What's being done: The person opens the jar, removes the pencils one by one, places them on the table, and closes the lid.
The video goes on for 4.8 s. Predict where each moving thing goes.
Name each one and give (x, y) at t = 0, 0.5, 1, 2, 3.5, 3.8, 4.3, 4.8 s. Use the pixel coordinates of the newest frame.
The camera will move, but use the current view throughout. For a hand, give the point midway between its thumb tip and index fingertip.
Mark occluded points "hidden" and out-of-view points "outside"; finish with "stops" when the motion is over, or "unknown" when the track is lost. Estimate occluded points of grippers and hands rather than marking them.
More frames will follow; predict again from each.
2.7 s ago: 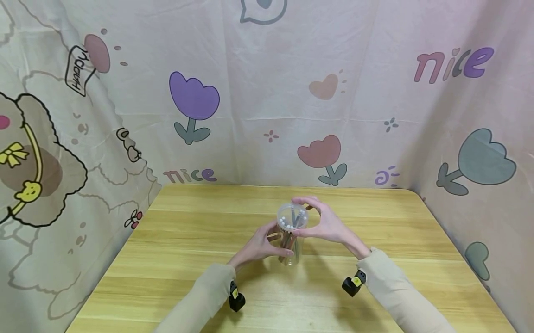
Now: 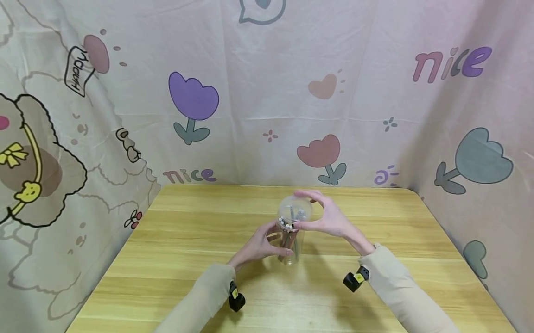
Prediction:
clear round jar lid: (295, 209) (306, 214) (314, 224) (314, 258) (310, 266) stops
right hand: (288, 211) (297, 216) (305, 226) (304, 261) (302, 269) (302, 268) (305, 249) (302, 215)

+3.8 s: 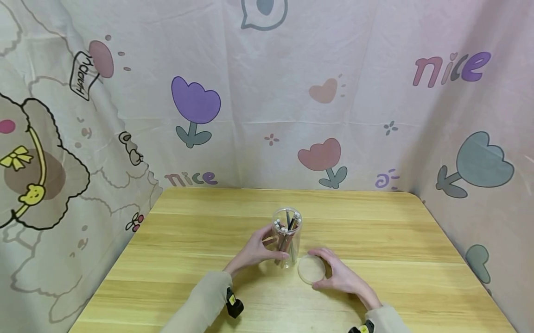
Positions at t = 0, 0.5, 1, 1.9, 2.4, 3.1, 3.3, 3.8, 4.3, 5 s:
right hand: (303, 272) (307, 252) (303, 218) (292, 222) (288, 223) (281, 221) (281, 222) (281, 217) (289, 205) (294, 202)

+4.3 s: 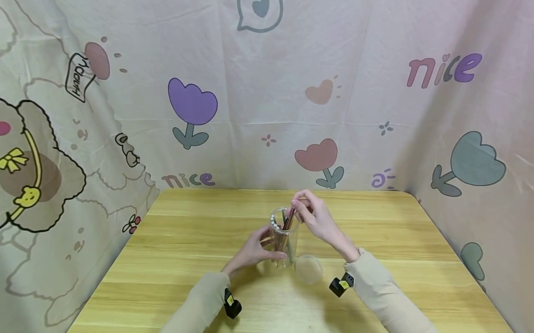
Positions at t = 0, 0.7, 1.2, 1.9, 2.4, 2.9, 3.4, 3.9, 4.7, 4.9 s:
red pencil: (285, 228) (289, 229) (292, 224) (307, 212) (320, 202) (331, 201) (333, 221) (338, 238) (334, 249) (333, 251)
right hand: (286, 205) (291, 202) (301, 200) (324, 188) (343, 180) (354, 180) (343, 191) (333, 205) (323, 217) (321, 220)

